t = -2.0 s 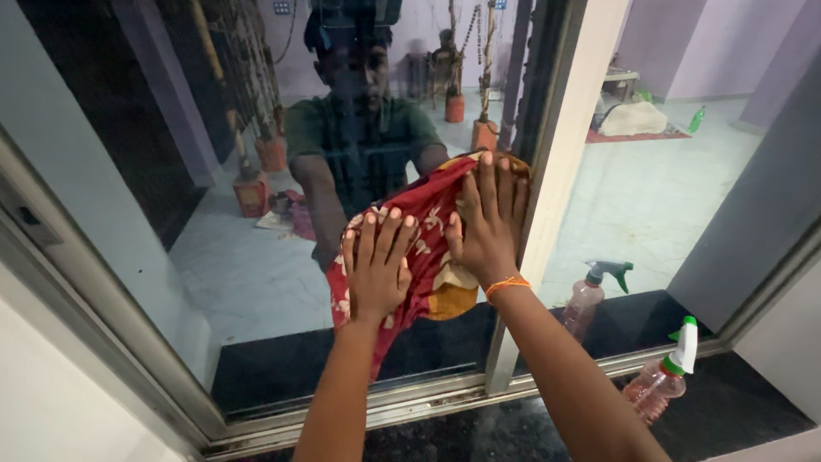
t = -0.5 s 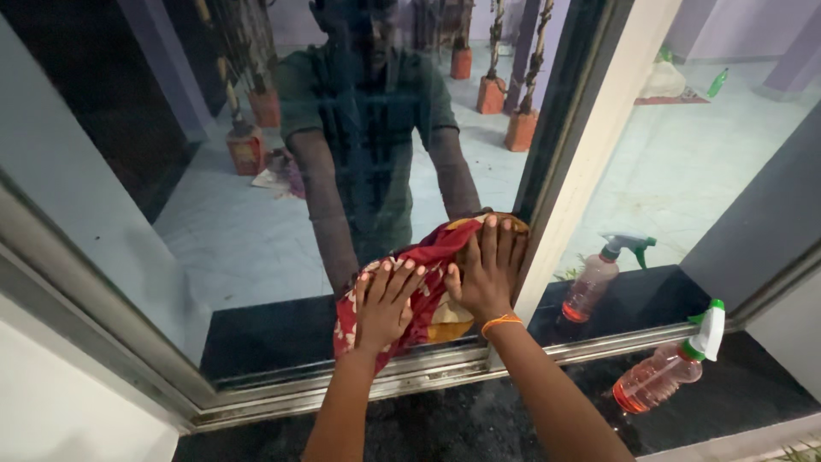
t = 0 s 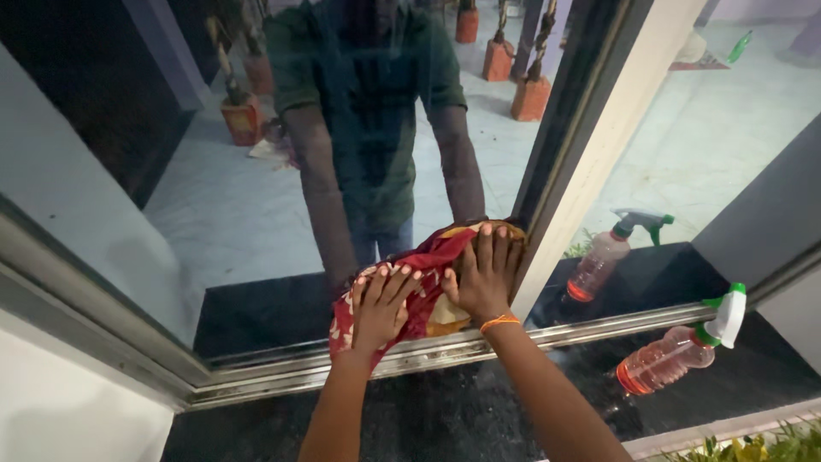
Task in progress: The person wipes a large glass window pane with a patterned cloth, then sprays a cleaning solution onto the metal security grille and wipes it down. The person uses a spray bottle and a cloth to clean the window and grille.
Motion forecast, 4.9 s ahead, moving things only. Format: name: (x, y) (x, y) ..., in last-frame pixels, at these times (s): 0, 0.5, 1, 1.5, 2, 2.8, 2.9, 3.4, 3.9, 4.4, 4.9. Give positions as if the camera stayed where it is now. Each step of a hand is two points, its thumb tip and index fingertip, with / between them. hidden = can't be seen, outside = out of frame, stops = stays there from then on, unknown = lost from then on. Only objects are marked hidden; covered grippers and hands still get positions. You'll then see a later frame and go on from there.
red and beige patterned cloth: (430, 289) (419, 328) (412, 355) (406, 357) (389, 385) (429, 450) (432, 454) outside (446, 447) (446, 447) (429, 408)
left hand: (401, 303)/(417, 275) (395, 336)/(411, 315) (383, 360)/(401, 342) (381, 362)/(394, 341) (374, 418)/(390, 390) outside outside outside outside outside (423, 429)/(413, 391)
right hand: (448, 268)/(467, 238) (441, 311)/(458, 288) (433, 348)/(447, 328) (436, 350)/(433, 339) (443, 399)/(438, 391) outside outside outside outside outside (427, 430)/(439, 391)

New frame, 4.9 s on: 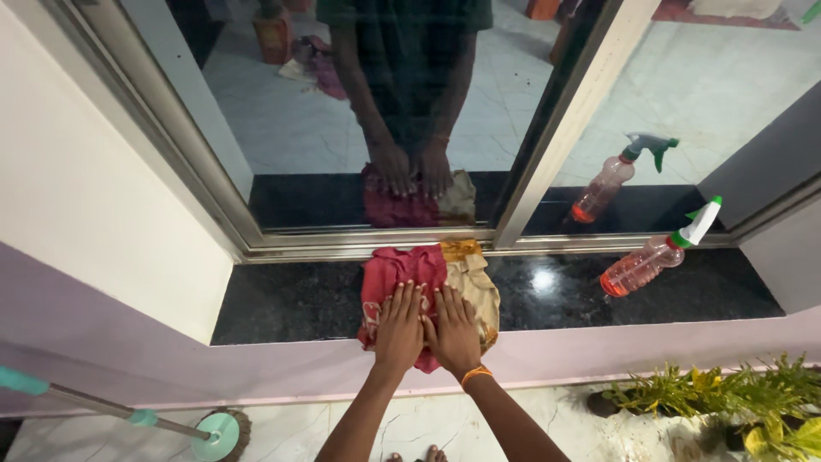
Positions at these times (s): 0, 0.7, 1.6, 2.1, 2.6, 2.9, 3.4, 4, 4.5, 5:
red and beige patterned cloth: (430, 293) (429, 295) (436, 305) (451, 326) stops
sliding glass window pane: (369, 92) (369, 92) (369, 92) (369, 92) (369, 92) (369, 92) (444, 58) (441, 57) (431, 61) (442, 61)
left hand: (420, 318)/(415, 286) (421, 319)/(416, 290) (415, 314)/(411, 291) (371, 287)/(363, 256) (334, 255)/(301, 220) (291, 190)/(239, 149) (223, 79)/(136, 4) (238, 63)/outside (220, 66)/(128, 2) (232, 52)/outside
right hand: (423, 318)/(439, 289) (428, 319)/(440, 292) (422, 310)/(440, 282) (379, 295)/(391, 265) (339, 259)/(340, 219) (303, 198)/(284, 144) (225, 87)/(158, 16) (216, 55)/outside (208, 67)/outside (218, 59)/outside

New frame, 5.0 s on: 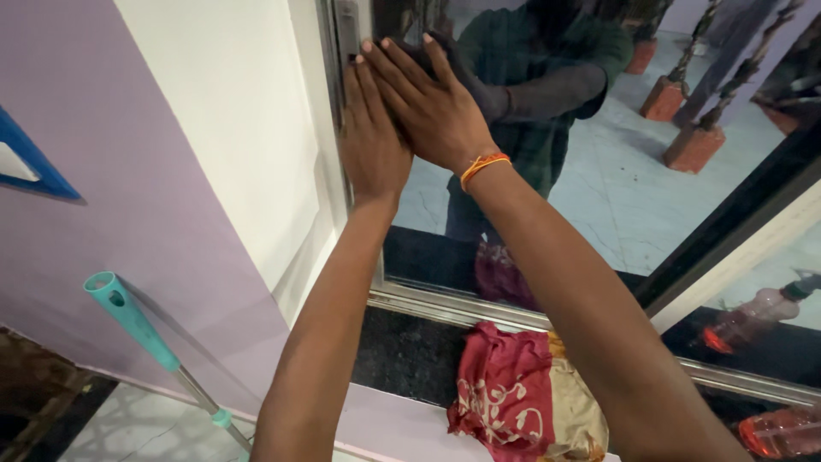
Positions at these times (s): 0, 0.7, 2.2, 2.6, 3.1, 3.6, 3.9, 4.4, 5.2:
spray bottle with green and white trigger: (785, 431) (785, 431) (785, 431) (785, 431) (785, 431) (785, 431) (785, 431) (785, 431) outside
sliding glass window pane: (558, 128) (699, 152) outside outside outside outside outside stops
left hand: (398, 105)/(356, 61) (516, 114)/(490, 56) (705, 178)/(731, 102) (708, 183)/(744, 103) (684, 201)/(726, 114) (719, 254)/(760, 192) (759, 300)/(810, 233) (808, 369)/outside (815, 427)/outside
right hand: (388, 108)/(366, 60) (516, 101)/(502, 50) (745, 115)/(749, 104) (769, 124)/(785, 118) (739, 148)/(788, 118) (753, 230)/(801, 169) (786, 266)/outside outside outside

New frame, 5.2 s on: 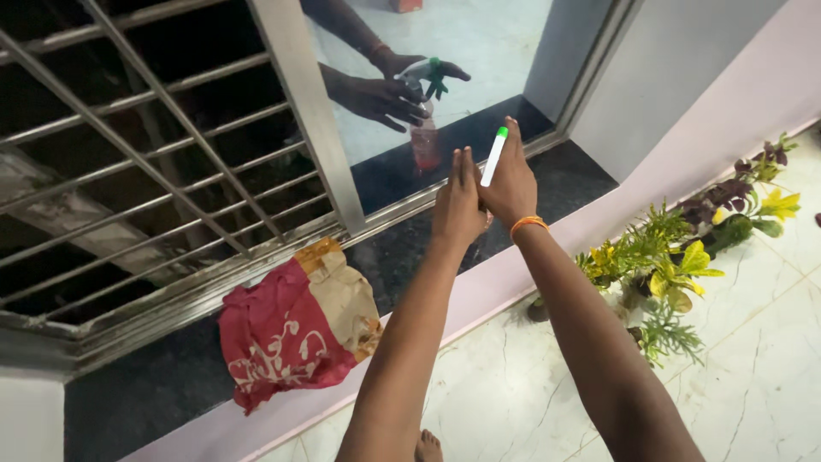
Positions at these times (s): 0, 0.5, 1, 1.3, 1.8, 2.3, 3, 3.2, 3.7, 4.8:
spray bottle with green and white trigger: (488, 193) (453, 247) (360, 334) (343, 369) (351, 381) (354, 335) (247, 249) (213, 246) (106, 273) outside
left hand: (483, 208)/(464, 147) (476, 215)/(451, 150) (390, 267)/(357, 232) (368, 300)/(355, 282) (384, 301)/(367, 284) (395, 263)/(369, 242) (323, 176)/(290, 150) (296, 171)/(261, 149) (213, 193)/(169, 168) (182, 221)/(164, 204)
right hand: (469, 161)/(513, 120) (450, 179)/(461, 170) (361, 247)/(367, 250) (332, 290)/(349, 303) (347, 292)/(358, 298) (356, 247)/(364, 249) (262, 148)/(282, 157) (236, 146)/(256, 158) (143, 168)/(173, 177) (127, 201)/(158, 214)

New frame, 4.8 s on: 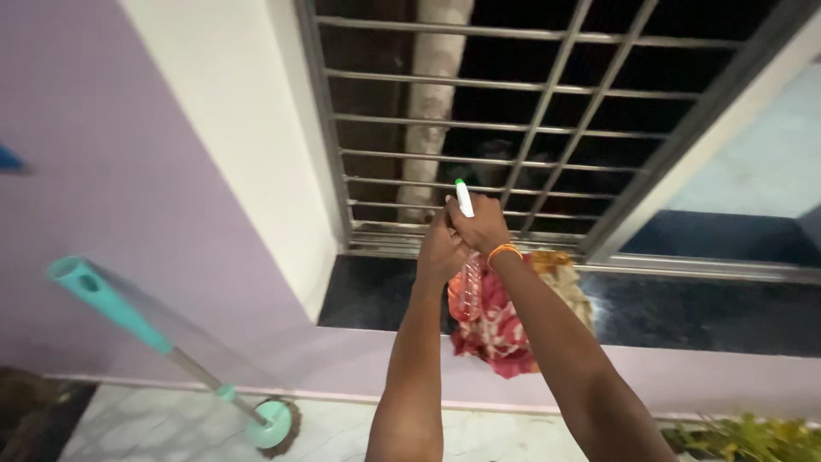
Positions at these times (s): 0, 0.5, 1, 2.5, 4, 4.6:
spray bottle with green and white trigger: (466, 269) (585, 290) (561, 297) (569, 300) (765, 263) (793, 264)
left hand: (476, 231)/(468, 212) (594, 253)/(587, 231) (543, 256)/(535, 233) (561, 260)/(553, 242) (709, 281)/(699, 239) (624, 284)/(598, 254)
right hand: (450, 199)/(456, 216) (565, 215)/(569, 234) (515, 229)/(521, 240) (538, 226)/(539, 250) (702, 236)/(755, 224) (708, 259)/(809, 280)

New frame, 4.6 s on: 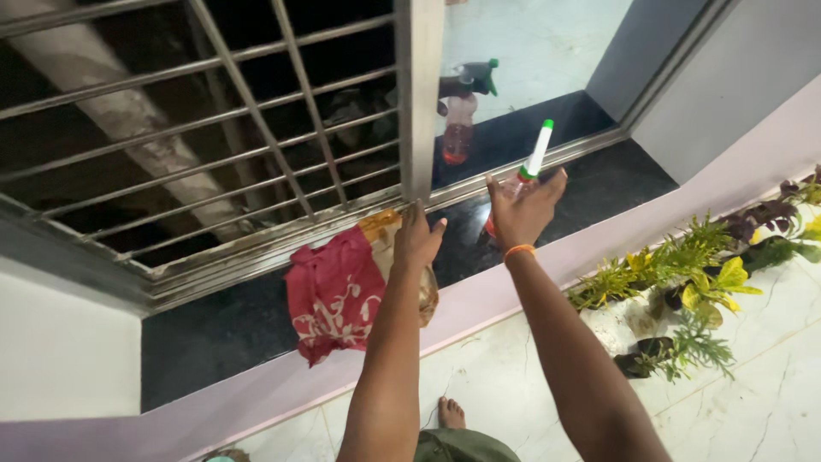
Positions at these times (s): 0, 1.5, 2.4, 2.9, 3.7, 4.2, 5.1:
red and beige patterned cloth: (355, 285) (357, 283) (202, 207) (53, 78) (14, 71) outside outside
left hand: (443, 222)/(415, 200) (318, 292)/(296, 266) (88, 192)/(86, 177) outside (38, 25)/outside outside unknown
right hand: (488, 180)/(563, 170) (402, 248)/(406, 239) (301, 99)/(310, 98) outside (76, 24)/outside outside outside

